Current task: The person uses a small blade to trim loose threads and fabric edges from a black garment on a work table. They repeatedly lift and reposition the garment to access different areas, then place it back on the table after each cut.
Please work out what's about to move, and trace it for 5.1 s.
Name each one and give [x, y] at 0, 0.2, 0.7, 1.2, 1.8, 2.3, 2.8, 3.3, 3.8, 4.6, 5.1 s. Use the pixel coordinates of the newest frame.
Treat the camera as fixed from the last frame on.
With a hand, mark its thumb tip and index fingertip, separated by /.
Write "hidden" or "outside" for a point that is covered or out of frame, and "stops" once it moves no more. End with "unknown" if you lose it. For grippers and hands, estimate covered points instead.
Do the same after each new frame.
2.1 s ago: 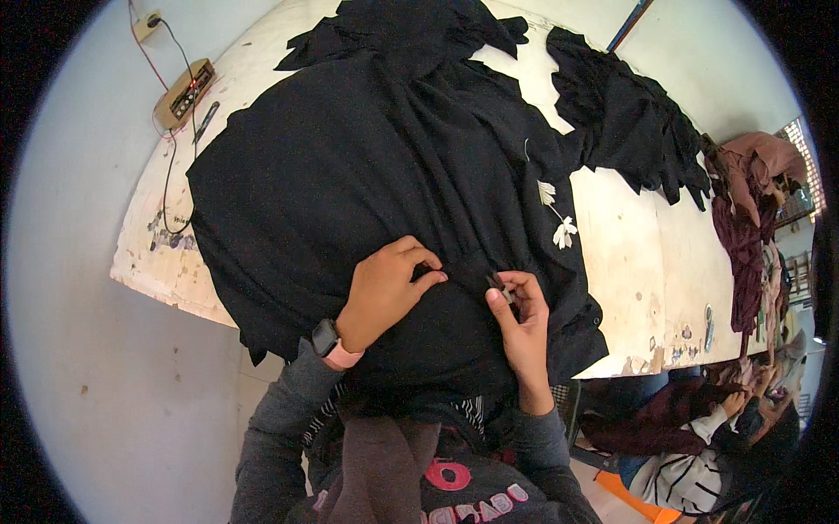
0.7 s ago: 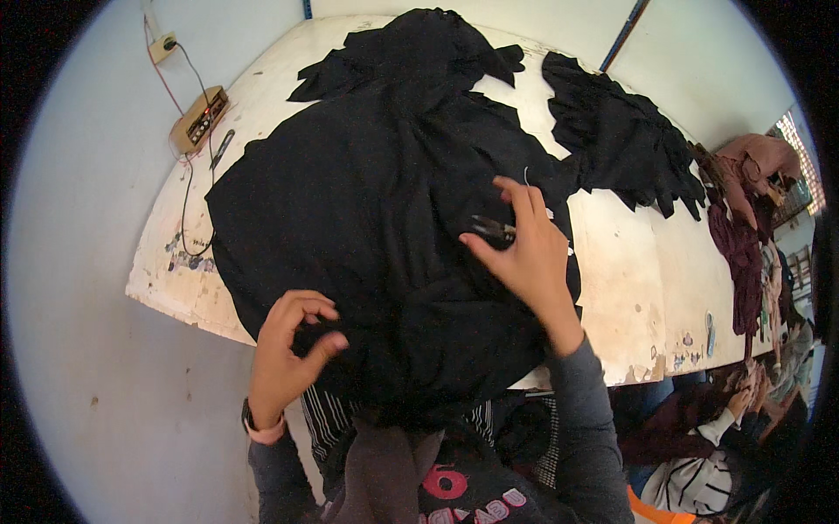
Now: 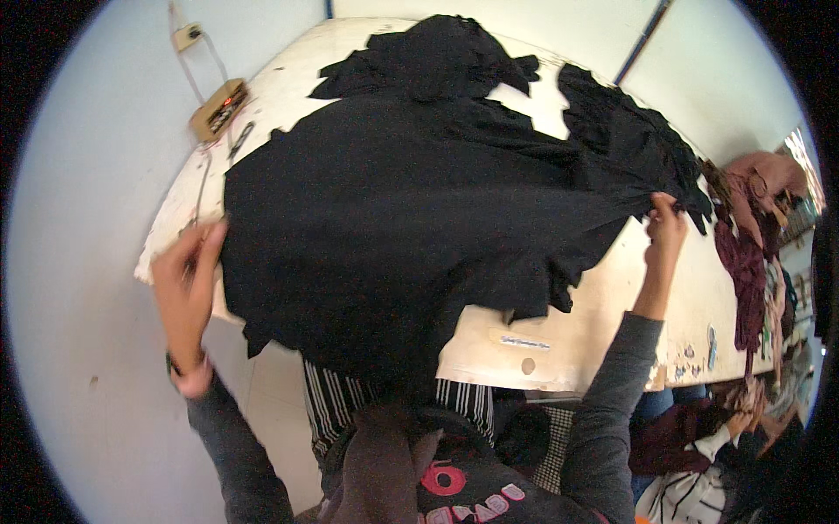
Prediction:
black garment with white flower motif: [413, 223] [416, 207] [416, 209] [407, 207] [407, 200] [410, 206] [412, 205] [397, 206] [399, 231] [425, 219] [424, 219]
small black thread snips: [654, 216] [664, 195] [545, 258] [473, 259] [460, 308] [490, 309] [453, 304] [435, 334] [581, 368] [478, 279] [476, 291]
left hand: [219, 229]/[223, 226] [318, 166]/[317, 111] [328, 282]/[322, 281] [412, 257]/[408, 248] [403, 299]/[399, 268] [401, 283]/[374, 292] [395, 285]/[368, 290] [375, 321]/[355, 297] [260, 234]/[241, 202] [383, 307]/[392, 277] [391, 313]/[391, 289]
right hand: [654, 194]/[655, 194] [651, 189]/[663, 182] [513, 241]/[517, 240] [452, 264]/[464, 244] [451, 315]/[459, 298] [467, 312]/[484, 288] [445, 310]/[453, 294] [435, 333]/[419, 300] [542, 378]/[543, 360] [434, 276]/[439, 258] [438, 283]/[446, 247]

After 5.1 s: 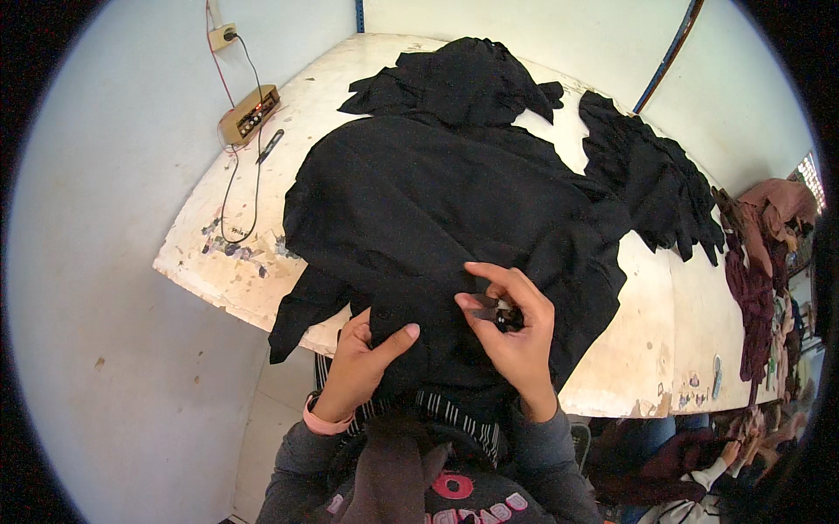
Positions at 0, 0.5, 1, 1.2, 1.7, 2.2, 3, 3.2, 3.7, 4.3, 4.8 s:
small black thread snips: [496, 313] [495, 316] [485, 316] [447, 338] [491, 311] [487, 322] [483, 321] [491, 330] [515, 302] [470, 355] [509, 310]
left hand: [414, 328]/[415, 305] [420, 341]/[424, 291] [432, 345]/[433, 290] [431, 343]/[431, 284] [438, 347]/[439, 295] [442, 347]/[443, 337] [448, 348]/[445, 338] [431, 333]/[428, 326] [433, 341]/[417, 321] [440, 334]/[440, 323] [418, 316]/[426, 308]
right hand: [461, 303]/[472, 270] [472, 316]/[498, 304] [461, 319]/[486, 312] [439, 344]/[457, 326] [463, 318]/[478, 304] [458, 323]/[459, 308] [460, 336]/[468, 311] [459, 335]/[467, 298] [482, 306]/[495, 277] [458, 333]/[457, 313] [483, 305]/[504, 288]

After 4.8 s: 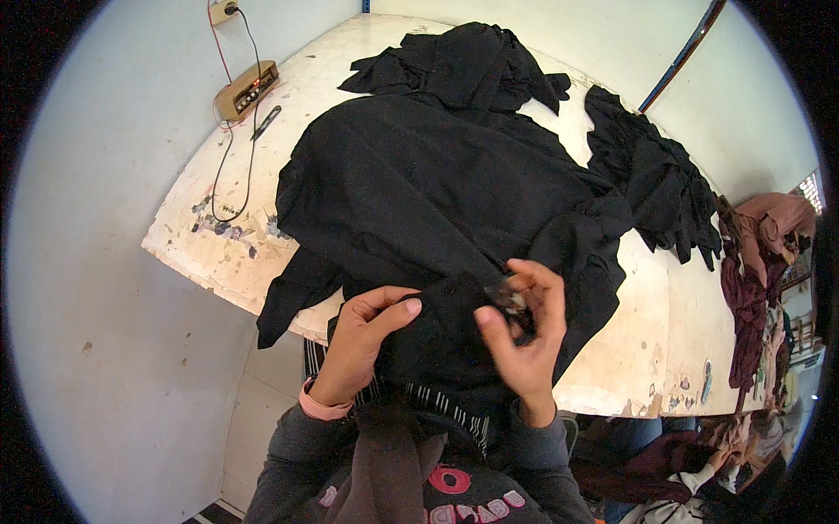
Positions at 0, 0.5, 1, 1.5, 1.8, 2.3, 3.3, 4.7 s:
small black thread snips: [510, 303] [496, 310] [446, 366] [486, 328] [506, 301] [492, 327] [466, 322] [416, 408]
left hand: [414, 304]/[422, 296] [416, 303]/[420, 291] [410, 316]/[395, 254] [424, 329]/[417, 292] [393, 291]/[385, 312] [423, 322]/[396, 316] [416, 323]/[404, 332] [376, 329]/[384, 270]
right hand: [483, 296]/[505, 279] [465, 311]/[485, 283] [463, 339]/[454, 345] [446, 325]/[455, 314] [475, 294]/[487, 284] [457, 319]/[473, 288] [449, 323]/[464, 306] [432, 383]/[423, 381]

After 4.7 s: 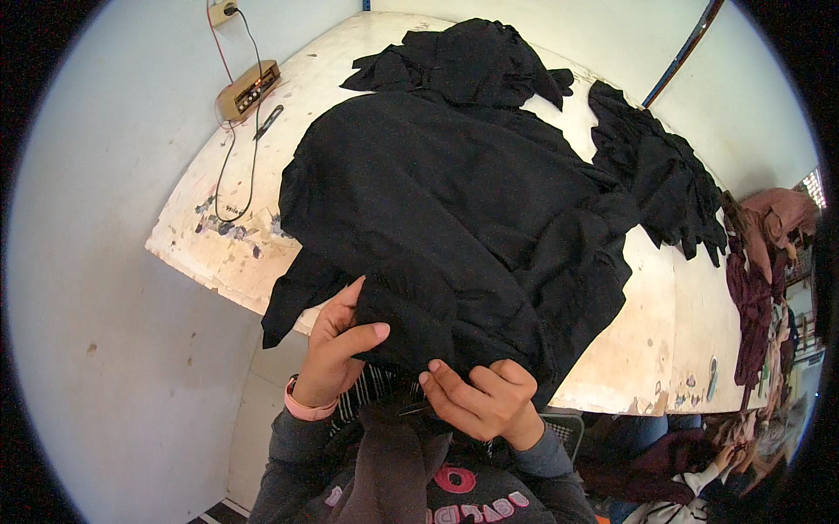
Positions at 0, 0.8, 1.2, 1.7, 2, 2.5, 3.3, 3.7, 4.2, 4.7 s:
small black thread snips: [421, 407] [534, 305] [541, 294] [499, 320] [468, 332] [492, 332] [462, 322] [459, 319] [454, 326] [505, 328]
left hand: [381, 327]/[388, 269] [406, 326]/[405, 315] [397, 340]/[423, 330] [421, 329]/[428, 314] [424, 333]/[438, 323] [428, 333]/[440, 317] [440, 346]/[454, 327] [443, 343]/[447, 322] [443, 349]/[445, 329] [428, 373]/[444, 348]
right hand: [437, 382]/[428, 380] [496, 302]/[494, 299] [502, 283]/[503, 287] [472, 319]/[496, 296] [461, 338]/[476, 325] [467, 333]/[483, 323] [464, 328]/[478, 312] [463, 322]/[475, 317] [468, 329]/[473, 329] [458, 338]/[480, 279]

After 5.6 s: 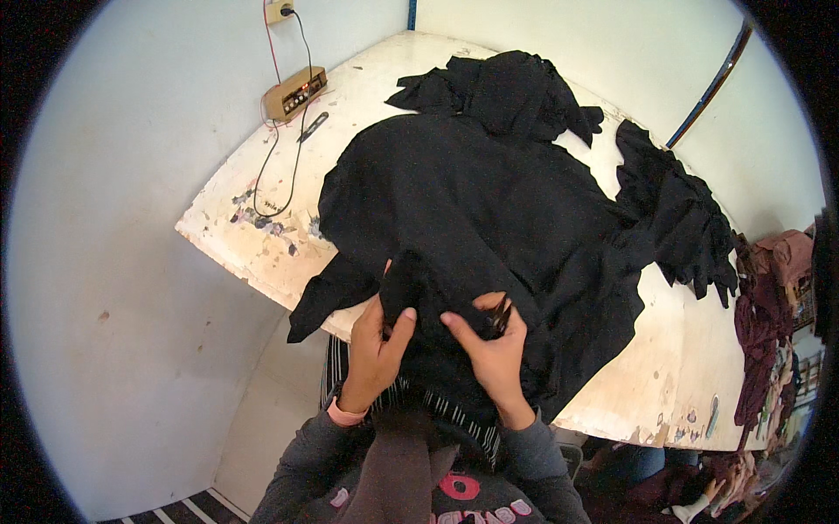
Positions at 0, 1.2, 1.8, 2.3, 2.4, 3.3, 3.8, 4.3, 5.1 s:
black garment with white flower motif: [478, 249] [481, 246] [490, 252] [490, 251] [486, 253] [469, 226] stops
small black thread snips: [499, 316] [443, 380] [491, 358] [521, 343] [519, 353] [513, 244] [493, 295] [472, 343] [542, 311]
left hand: [407, 313]/[406, 277] [430, 345]/[406, 301] [427, 370]/[437, 342] [459, 343]/[478, 284] [453, 342]/[487, 317] [472, 161]/[501, 191] [496, 247]/[500, 218] [475, 279]/[476, 251] [493, 333]/[497, 290]
right hand: [451, 313]/[472, 306] [455, 360]/[440, 330] [443, 370]/[434, 355] [503, 341]/[512, 325] [498, 342]/[502, 320] [481, 254]/[478, 235] [568, 253]/[560, 238] [509, 316]/[504, 318] [525, 313]/[539, 298]

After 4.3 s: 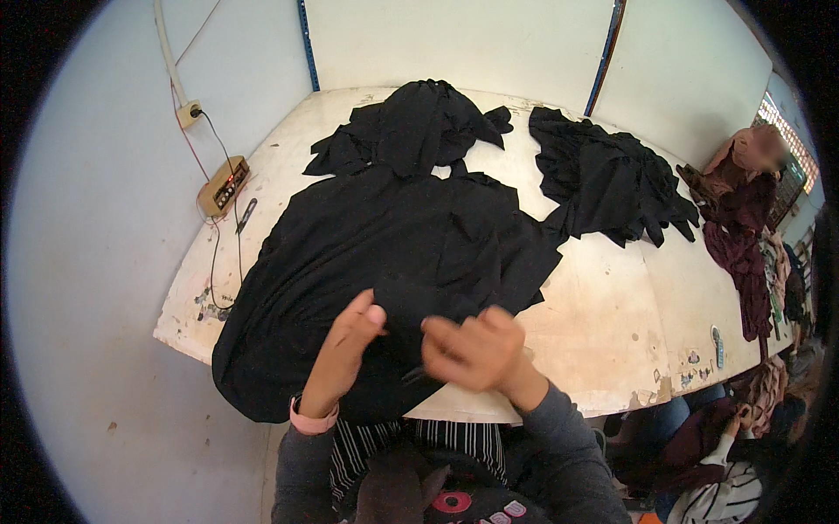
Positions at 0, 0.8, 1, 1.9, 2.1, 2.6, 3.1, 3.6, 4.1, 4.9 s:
small black thread snips: [417, 373] [472, 326] [468, 325] [471, 348] [482, 341] [491, 346] [452, 391] [462, 422] [465, 386] [582, 322]
left hand: [401, 318]/[399, 292] [436, 358]/[430, 320] [435, 357]/[428, 316] [436, 359]/[427, 332] [372, 331]/[398, 322] [328, 328]/[353, 301] [376, 339]/[410, 316] [361, 325]/[412, 307] [430, 370]/[455, 380] [433, 369]/[436, 348]
right hand: [445, 340]/[436, 343] [457, 332]/[464, 315] [461, 328]/[467, 313] [442, 355]/[451, 356] [456, 348]/[459, 349] [468, 351]/[467, 352] [456, 387]/[441, 360] [443, 418]/[430, 400] [473, 380]/[465, 353] [560, 309]/[556, 292]

